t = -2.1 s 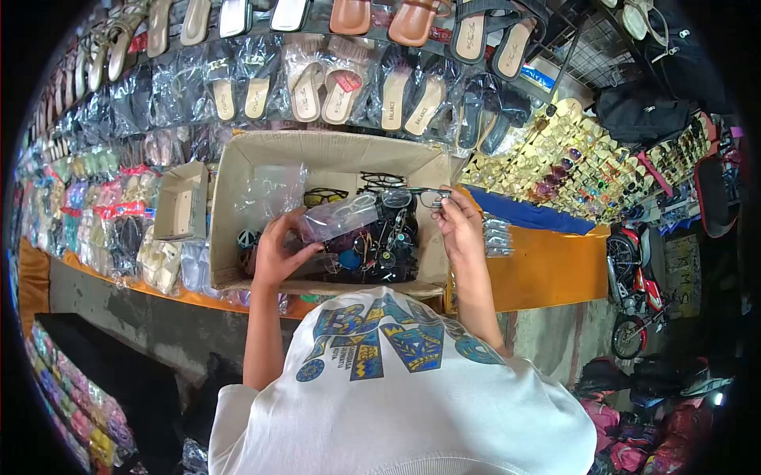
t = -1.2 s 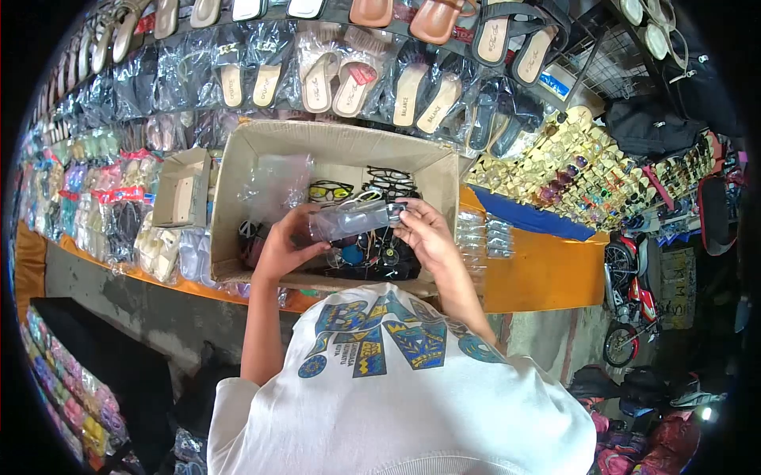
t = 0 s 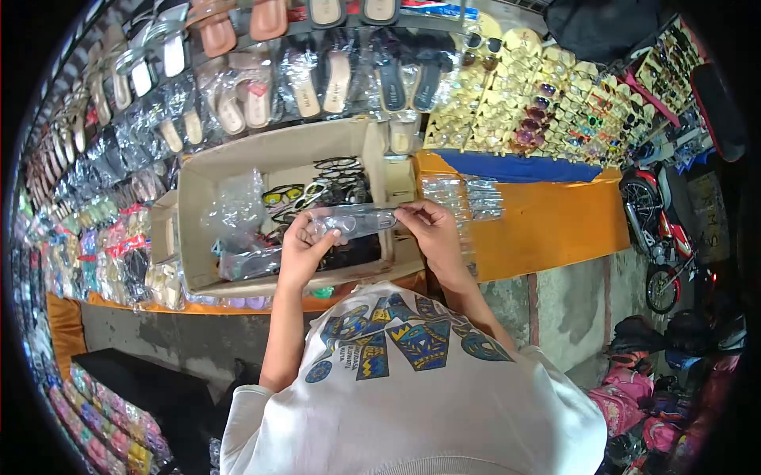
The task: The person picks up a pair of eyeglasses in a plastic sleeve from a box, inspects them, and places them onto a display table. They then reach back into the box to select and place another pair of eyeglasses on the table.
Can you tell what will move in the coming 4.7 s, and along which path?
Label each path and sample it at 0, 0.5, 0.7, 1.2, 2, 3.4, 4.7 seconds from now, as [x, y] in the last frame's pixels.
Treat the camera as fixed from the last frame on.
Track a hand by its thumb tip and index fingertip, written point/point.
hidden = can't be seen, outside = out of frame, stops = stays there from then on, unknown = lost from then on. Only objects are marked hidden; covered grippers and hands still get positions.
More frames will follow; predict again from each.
dark-framed eyeglasses: [360, 221] [464, 213] [486, 221] [495, 226] [491, 222] stops
clear plastic sleeve: [352, 222] [461, 213] [484, 222] stops
left hand: [335, 232]/[330, 213] [454, 220]/[449, 206] [482, 226]/[475, 213] [492, 230]/[483, 224] [491, 227]/[488, 221] [328, 230]/[324, 213] [225, 168]/[226, 166]
right hand: [400, 213]/[401, 208] [500, 214]/[493, 207] [506, 223]/[508, 217] [508, 227]/[510, 223] [501, 228]/[502, 221] [440, 192]/[438, 186] [352, 217]/[349, 209]

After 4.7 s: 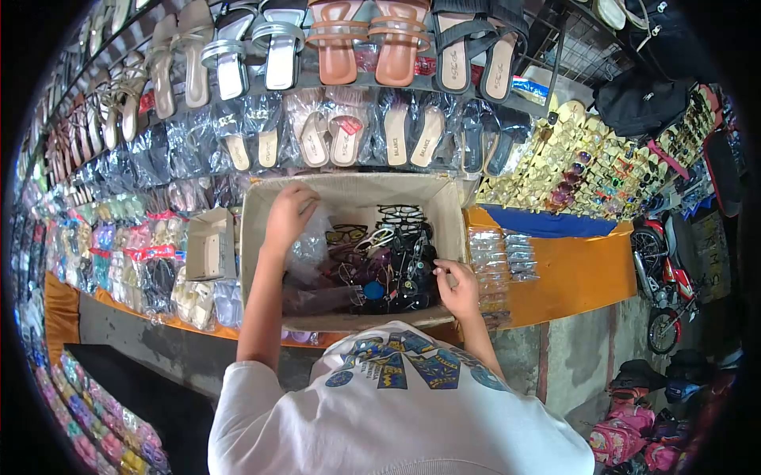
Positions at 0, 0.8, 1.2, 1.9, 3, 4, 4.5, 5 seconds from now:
clear plastic sleeve: [309, 237] [375, 247] [375, 277] [351, 269] [381, 252] [368, 264] [359, 255] [356, 254]
left hand: [315, 205]/[316, 202] [334, 260]/[331, 259] [353, 298]/[341, 254] [289, 277]/[264, 245] [370, 258]/[369, 254] [352, 288]/[347, 254] [345, 281]/[333, 250] [345, 279]/[332, 250]
right hand: [441, 271]/[438, 263] [414, 247]/[411, 242] [406, 276]/[404, 270] [382, 259]/[379, 255] [397, 272]/[399, 266] [396, 246]/[395, 246] [408, 214]/[407, 218] [409, 221]/[412, 215]

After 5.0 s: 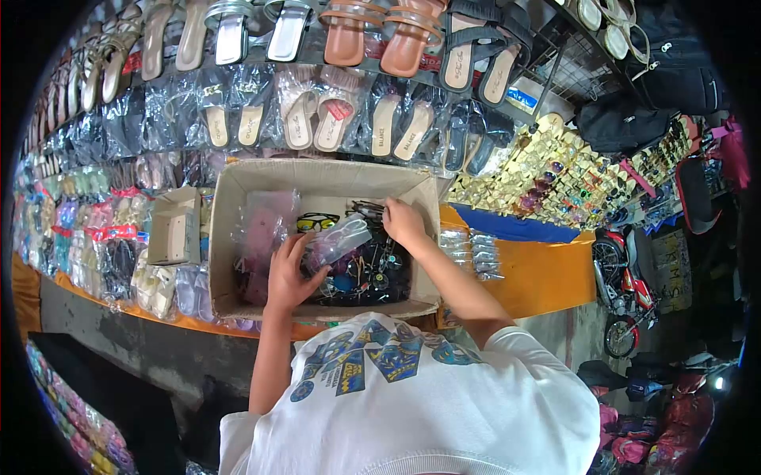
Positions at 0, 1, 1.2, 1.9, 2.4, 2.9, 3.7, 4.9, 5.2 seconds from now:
clear plastic sleeve: [337, 242] [351, 253] [351, 254] [347, 256] [339, 257] [343, 260] [360, 273] [510, 286] [500, 286]
black eyeglasses with a green lens sticker: [370, 210] [428, 243] [425, 243] [384, 248] [358, 256] [354, 260] [364, 273] [511, 286] [500, 286]
left hand: [324, 268]/[312, 236] [333, 277]/[326, 241] [334, 279]/[326, 243] [332, 280]/[327, 245] [316, 261]/[306, 233] [329, 262]/[316, 245] [356, 276]/[342, 256] [499, 284]/[496, 276] [490, 284]/[485, 274]
right hand: [386, 213]/[389, 208] [442, 240]/[443, 231] [445, 236]/[443, 230] [406, 237]/[405, 232] [394, 244]/[391, 240] [393, 249]/[392, 248] [398, 270]/[393, 267] [527, 291]/[527, 285] [514, 291]/[513, 286]

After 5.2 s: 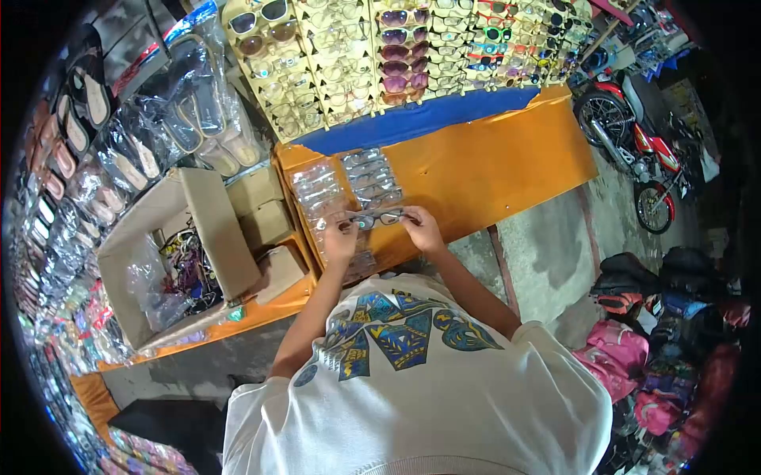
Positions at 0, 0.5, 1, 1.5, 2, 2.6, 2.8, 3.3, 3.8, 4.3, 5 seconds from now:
clear plastic sleeve: [375, 218] [387, 210] stops
left hand: [355, 222]/[344, 212] [379, 220]/[370, 209] [379, 223]/[377, 210] [381, 221]/[375, 212] [357, 227]/[352, 218] [167, 288]/[162, 282] [154, 283]/[146, 276] [153, 240]/[153, 236] [134, 260]/[127, 250] [120, 326]/[101, 311] [138, 303]/[116, 279]
right hand: [399, 219]/[403, 209] [404, 210]/[405, 199] [405, 213]/[405, 206] [405, 212]/[406, 194] [410, 207]/[414, 189] [280, 221]/[275, 211] [216, 258]/[211, 248] [196, 280]/[192, 267] [195, 281]/[192, 269] [143, 277]/[144, 265] [148, 264]/[145, 248]

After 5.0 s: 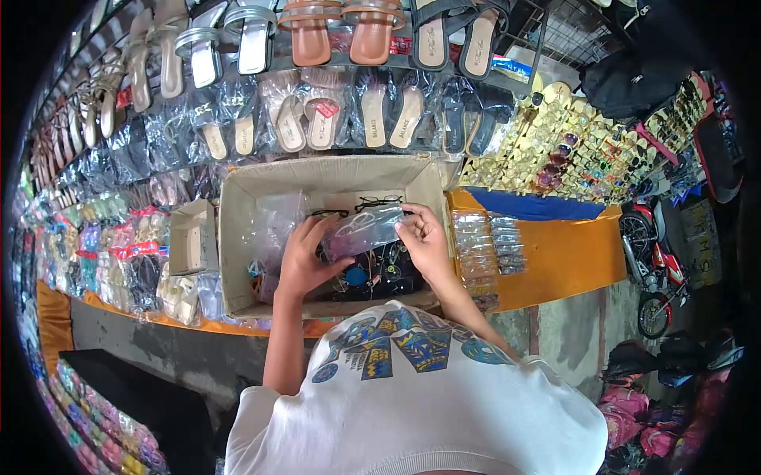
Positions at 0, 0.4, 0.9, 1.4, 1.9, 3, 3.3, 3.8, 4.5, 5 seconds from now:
clear plastic sleeve: [363, 232] [321, 206] [310, 210] [316, 213] [318, 215] [319, 224] [324, 226] [329, 226] [330, 228] [341, 228]
thin-framed eyeglasses with a white label: hidden hidden hidden hidden [374, 206] [373, 228] [378, 231] [401, 199] [400, 204] [379, 217]
left hand: [349, 261]/[338, 217] [309, 233]/[294, 202] [301, 238]/[285, 208] [306, 240]/[291, 208] [309, 243]/[294, 211] [310, 249]/[296, 218] [313, 248]/[300, 216] [317, 248]/[303, 216] [316, 249]/[302, 218] [326, 250]/[311, 213]
right hand: [397, 226]/[401, 208] [396, 212]/[398, 204] [386, 201]/[380, 199] [391, 216]/[387, 203] [384, 214]/[383, 202] [378, 230]/[386, 220] [394, 222]/[399, 213] [430, 195]/[428, 192] [426, 197]/[423, 198] [409, 209]/[405, 206]

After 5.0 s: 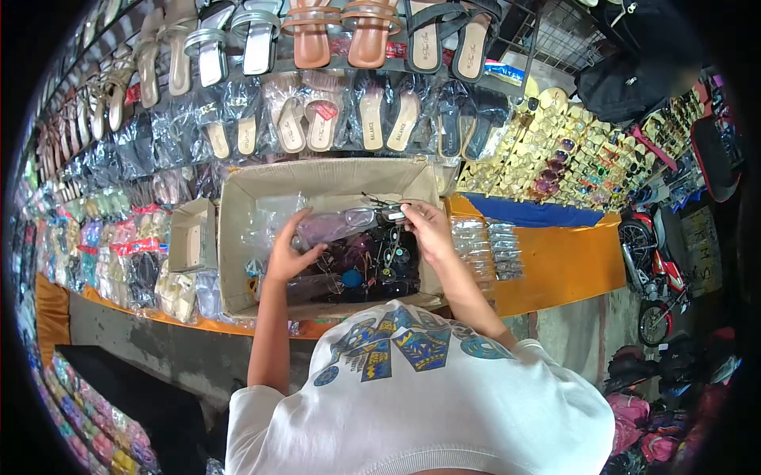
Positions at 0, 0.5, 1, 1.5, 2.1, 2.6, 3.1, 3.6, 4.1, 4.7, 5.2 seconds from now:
clear plastic sleeve: [337, 226] [356, 235] [365, 236] [390, 239] [465, 247] [572, 261] [538, 284] [526, 284] [524, 283] [537, 281] [537, 281]
thin-framed eyeglasses with a white label: [375, 216] [368, 233] [375, 236] [396, 239] [468, 248] [573, 261] [538, 284] [526, 284] [524, 283] [537, 281] [537, 281]
left hand: [322, 247]/[308, 211] [334, 238]/[317, 205] [345, 241]/[334, 219] [364, 243]/[358, 225] [422, 252]/[419, 234] [533, 264]/[524, 247] [522, 287]/[515, 281] [510, 289]/[505, 280] [505, 287]/[494, 279] [518, 291]/[512, 282] [482, 286]/[477, 272]
right hand: [403, 208]/[400, 206] [397, 222]/[395, 214] [409, 226]/[411, 223] [425, 236]/[419, 233] [467, 257]/[471, 248] [560, 269]/[560, 264] [529, 288]/[527, 283] [520, 289]/[516, 283] [520, 289]/[520, 277] [521, 287]/[524, 276] [515, 261]/[513, 254]

